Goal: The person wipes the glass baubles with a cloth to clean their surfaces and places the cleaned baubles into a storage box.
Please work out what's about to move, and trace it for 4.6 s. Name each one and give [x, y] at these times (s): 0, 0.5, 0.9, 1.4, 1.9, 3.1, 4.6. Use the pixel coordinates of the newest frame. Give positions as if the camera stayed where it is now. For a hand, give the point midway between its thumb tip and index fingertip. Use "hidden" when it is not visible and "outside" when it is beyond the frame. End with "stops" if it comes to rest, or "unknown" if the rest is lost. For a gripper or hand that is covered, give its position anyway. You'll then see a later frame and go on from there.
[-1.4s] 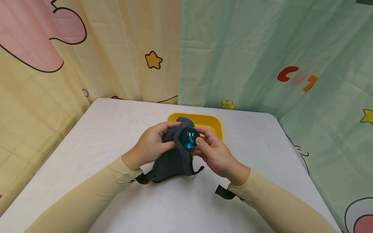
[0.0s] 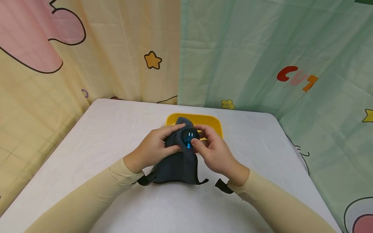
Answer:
right hand: [191, 135] [188, 138] [190, 136] [188, 140] [187, 139] [189, 141] [189, 144]

